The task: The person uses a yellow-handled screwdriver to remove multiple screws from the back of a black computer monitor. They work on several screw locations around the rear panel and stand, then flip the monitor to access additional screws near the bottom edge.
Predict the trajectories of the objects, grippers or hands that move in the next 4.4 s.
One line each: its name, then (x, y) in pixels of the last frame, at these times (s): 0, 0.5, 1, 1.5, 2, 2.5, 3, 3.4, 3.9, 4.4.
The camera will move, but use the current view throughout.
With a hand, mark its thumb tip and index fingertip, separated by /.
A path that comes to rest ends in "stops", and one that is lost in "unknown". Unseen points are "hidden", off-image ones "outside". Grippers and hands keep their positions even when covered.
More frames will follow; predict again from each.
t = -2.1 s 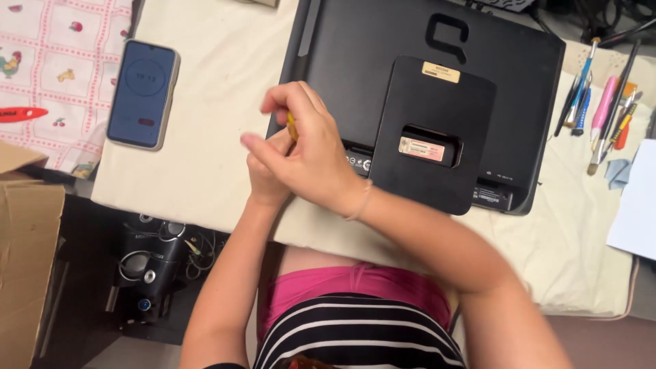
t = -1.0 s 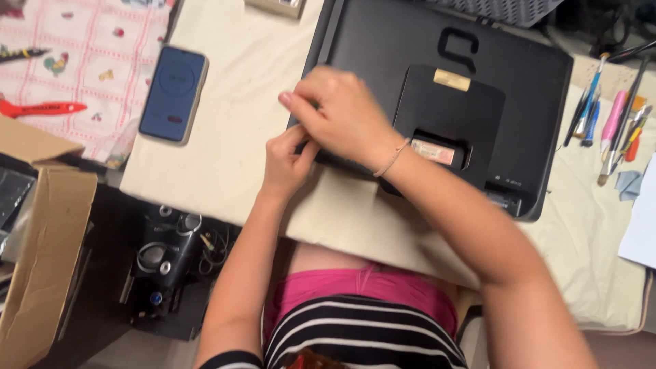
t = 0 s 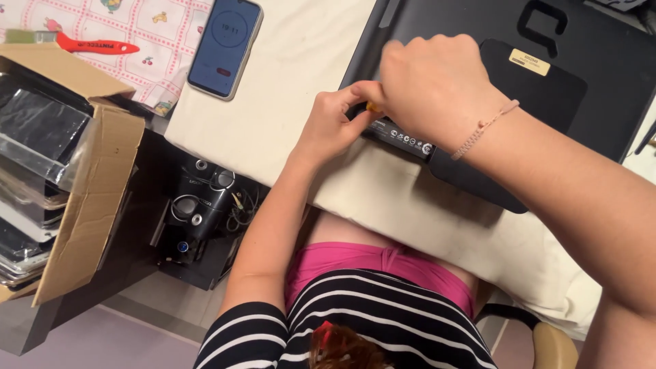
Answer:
yellow-handled screwdriver: (373, 107) (373, 100) (376, 104) (377, 102) (371, 109) (368, 96) (375, 108) (374, 84) (371, 111) (379, 106)
left hand: (376, 112)/(381, 105) (379, 110)/(387, 102) (387, 112)/(381, 106) (374, 108)/(384, 95) (376, 112)/(381, 98) (369, 113)/(369, 114) (356, 119)/(368, 109) (363, 110)/(366, 110) stops
right hand: (359, 83)/(409, 80) (395, 89)/(393, 81) (379, 77)/(416, 90) (406, 89)/(390, 80) (383, 93)/(409, 95) (348, 107)/(385, 83) (357, 108)/(394, 88) (357, 83)/(402, 102) (365, 88)/(406, 101) (379, 126)/(383, 93)

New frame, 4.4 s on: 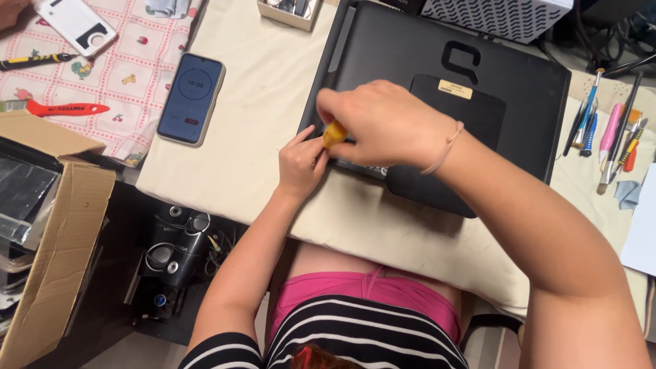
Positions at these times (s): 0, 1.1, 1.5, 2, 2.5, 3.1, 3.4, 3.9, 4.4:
yellow-handled screwdriver: (333, 134) (326, 139) (326, 145) (326, 137) (331, 133) (340, 127) (348, 110) (352, 106) (353, 107)
left hand: (329, 144)/(330, 145) (328, 145)/(326, 148) (329, 145)/(326, 147) (334, 150)/(330, 148) (328, 143)/(328, 142) (328, 141)/(328, 143) (296, 136)/(306, 125) stops
right hand: (336, 152)/(335, 123) (341, 160)/(311, 99) (353, 154)/(289, 104) (339, 142)/(312, 111) (333, 148)/(311, 94) (324, 139)/(336, 127) (329, 122)/(334, 126) (333, 118)/(336, 130) (334, 117)/(336, 130)

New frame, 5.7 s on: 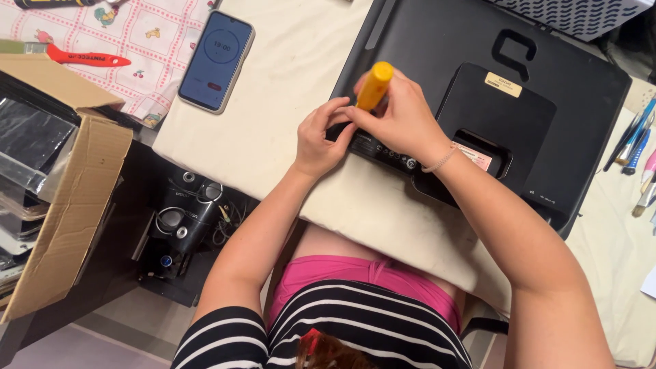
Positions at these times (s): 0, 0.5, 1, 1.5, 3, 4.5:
black computer monitor with stand: (482, 108) (482, 108) (482, 108) (482, 108) (471, 109) (462, 122)
yellow-handled screwdriver: (370, 94) (387, 87) (414, 79) (523, 162) (603, 238) outside
small black screw: hidden (350, 130) (354, 126) (446, 114) hidden hidden
left hand: (354, 123)/(347, 99) (325, 108)/(331, 95) (348, 129)/(351, 110) (389, 151)/(388, 146) (338, 95)/(337, 79) (352, 107)/(343, 88)
right hand: (352, 110)/(356, 89) (364, 98)/(369, 110) (381, 85)/(386, 98) (484, 137)/(486, 132) (592, 221)/(616, 217) outside

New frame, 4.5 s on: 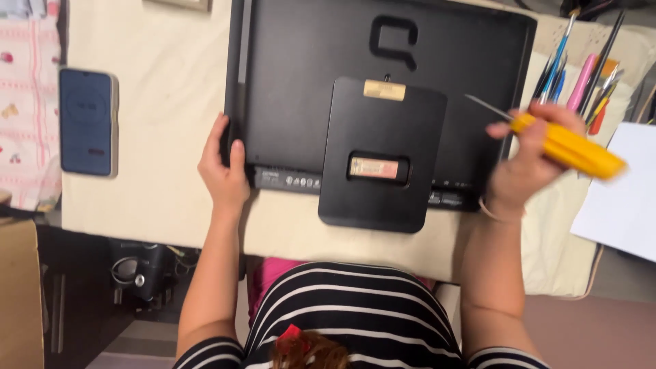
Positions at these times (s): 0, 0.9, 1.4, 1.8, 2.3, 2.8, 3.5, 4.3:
yellow-handled screwdriver: (548, 136) (434, 53) (449, 34) (432, 28) (411, 20) hidden hidden (434, 34)
left hand: (235, 141)/(224, 118) (246, 122)/(223, 96) (455, 38)/(468, 3) (441, 31)/(444, 16) (454, 52)/(443, 3) (464, 77)/(456, 7) (453, 78)/(452, 8) (415, 61)/(416, 32)
right hand: (540, 115)/(543, 109) (400, 60)/(429, 41) (413, 57)/(425, 16) (422, 15)/(423, 8) (377, 49)/(397, 26) (399, 41)/(419, 15) (409, 44)/(408, 33) (411, 23)/(441, 29)

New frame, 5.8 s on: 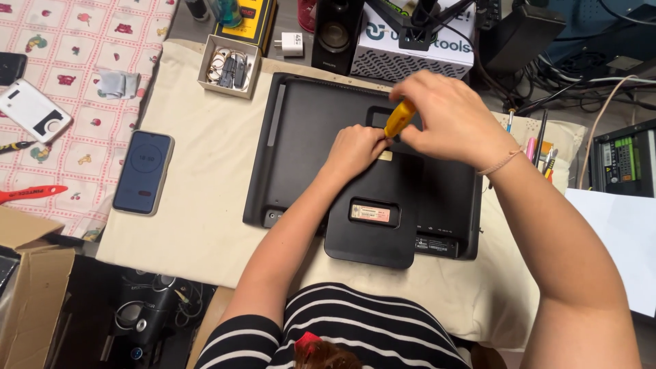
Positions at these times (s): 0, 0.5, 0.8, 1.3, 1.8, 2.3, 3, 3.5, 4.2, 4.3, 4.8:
yellow-handled screwdriver: (398, 121) (403, 120) (394, 128) (398, 115) (405, 99) (383, 89) (395, 91) (422, 102) (441, 112) (453, 111) (602, 249)
small black screw: hidden hidden hidden hidden hidden (377, 146) (377, 146) (377, 146) (377, 146) (390, 136) hidden
left hand: (385, 142)/(383, 143) (391, 140)/(383, 144) (389, 140)/(380, 146) (386, 140)/(379, 145) (370, 142)/(363, 143) (344, 102)/(345, 101) (366, 123)/(360, 125) (366, 122)/(360, 125) (369, 122)/(366, 122) (383, 133)/(391, 118) (462, 201)/(467, 211)
right hand: (408, 134)/(399, 101) (405, 116)/(403, 94) (411, 107)/(411, 80) (411, 122)/(410, 89) (387, 140)/(386, 136) (403, 103)/(403, 106) (393, 93)/(398, 98) (405, 106)/(413, 100) (419, 111)/(432, 104) (432, 108)/(445, 103) (613, 248)/(627, 236)

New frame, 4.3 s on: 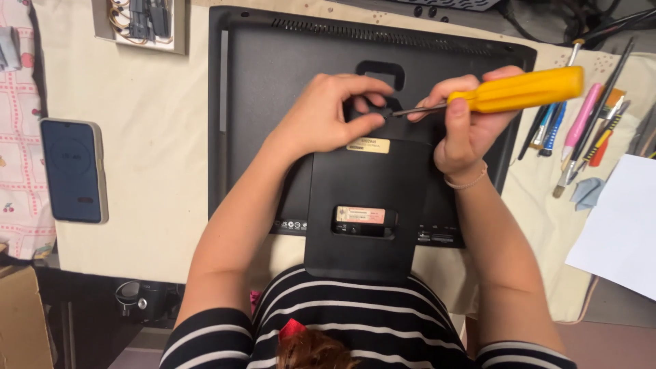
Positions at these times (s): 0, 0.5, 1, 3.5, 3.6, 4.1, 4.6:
black computer monitor with stand: (364, 135) (364, 135) (364, 135) (377, 157) (374, 182) (347, 223) (336, 238)
yellow-handled screwdriver: (492, 96) outside (629, 314) (544, 283) stops
small black screw: (391, 115) hidden hidden (541, 224) stops
left hand: (379, 120)/(393, 94) (483, 184)/(488, 198) (503, 196)/(494, 209) unknown
right hand: (457, 96)/(481, 87) outside (613, 299)/(629, 295) (465, 275)/(444, 258) (460, 278)/(440, 265) (456, 275)/(448, 275) (476, 168)/(449, 177)

